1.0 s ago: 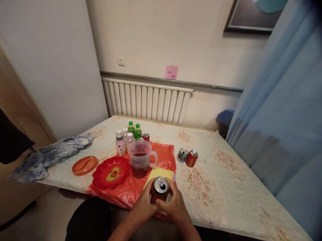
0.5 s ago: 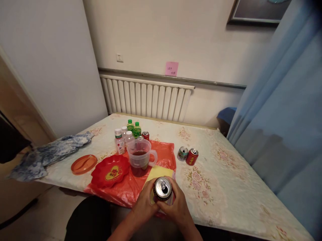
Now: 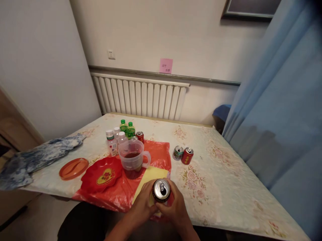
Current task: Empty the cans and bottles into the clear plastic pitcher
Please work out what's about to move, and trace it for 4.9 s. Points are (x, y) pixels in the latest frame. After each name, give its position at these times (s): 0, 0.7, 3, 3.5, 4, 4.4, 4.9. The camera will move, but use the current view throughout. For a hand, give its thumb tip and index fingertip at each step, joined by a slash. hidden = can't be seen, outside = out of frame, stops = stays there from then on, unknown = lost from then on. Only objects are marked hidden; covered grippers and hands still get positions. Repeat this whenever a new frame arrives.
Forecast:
dark red drink can: (161, 192) (197, 178) (198, 162) (198, 162) (198, 162) (198, 162) (200, 159)
left hand: (159, 204)/(160, 181) (154, 181)/(156, 180) unknown
right hand: (161, 204)/(162, 181) (196, 180)/(199, 170) (195, 155)/(192, 151) (198, 160)/(194, 155) (204, 171)/(201, 161) (197, 168)/(199, 159) (197, 162)/(201, 157)

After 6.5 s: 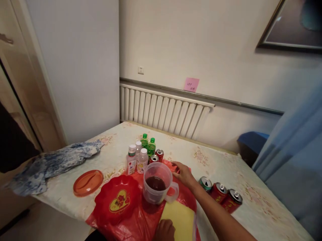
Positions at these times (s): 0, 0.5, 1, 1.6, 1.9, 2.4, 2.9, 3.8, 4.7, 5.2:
red drink can: (153, 160) (153, 162) (175, 165) (183, 228) outside outside outside (147, 222) (150, 220) (151, 221)
clear plastic pitcher: (157, 183) (157, 183) (157, 183) (157, 183) (157, 183) (155, 187) (163, 199) (189, 236) (184, 234) (185, 234)
right hand: (173, 172)/(171, 163) (154, 163)/(151, 156) (177, 167)/(174, 155) outside/(188, 211) outside/(175, 230) (175, 185)/(172, 198) unknown

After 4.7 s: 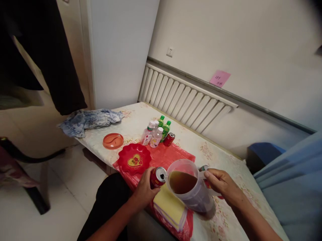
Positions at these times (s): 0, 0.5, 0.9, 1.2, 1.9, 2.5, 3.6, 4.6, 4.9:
clear plastic pitcher: (189, 187) (190, 188) (190, 188) (190, 187) (190, 188) (190, 188) (190, 189) (187, 189) (185, 180)

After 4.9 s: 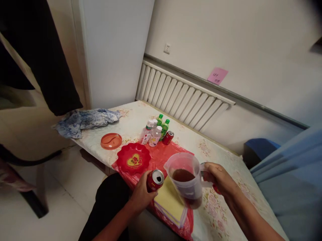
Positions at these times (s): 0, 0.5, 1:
red drink can: (155, 181) (154, 184) (163, 184)
clear plastic pitcher: (185, 178) (172, 155) hidden
left hand: (154, 192)/(153, 172) (154, 196)/(153, 175) (162, 197)/(162, 174)
right hand: (204, 164)/(209, 177) (191, 151)/(189, 161) unknown

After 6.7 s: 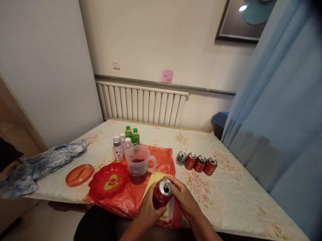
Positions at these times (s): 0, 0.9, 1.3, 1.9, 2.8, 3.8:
red drink can: (162, 193) (155, 198) (143, 200) (135, 197) (144, 187) (146, 187)
clear plastic pitcher: (138, 163) (138, 163) (138, 164) (140, 155) (173, 182) (171, 180)
left hand: (162, 208)/(159, 182) (155, 214)/(152, 186) (143, 214)/(141, 188) (137, 209)/(133, 188) (146, 198)/(141, 179) (147, 199)/(143, 178)
right hand: (168, 187)/(164, 178) (162, 175)/(158, 173) (150, 157)/(149, 164) (151, 145)/(153, 153) (179, 167)/(186, 172) (175, 167)/(184, 171)

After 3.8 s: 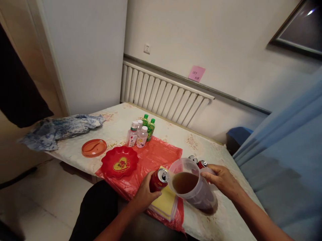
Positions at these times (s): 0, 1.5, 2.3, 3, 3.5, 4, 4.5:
clear plastic pitcher: (191, 184) (191, 185) (190, 184) (188, 184) (187, 184) (186, 183) (185, 183)
right hand: (200, 173)/(209, 180) (199, 172)/(209, 178) (197, 172)/(207, 178) (196, 172)/(205, 178) (195, 172)/(204, 178) (194, 172)/(203, 178) (192, 171)/(199, 177)

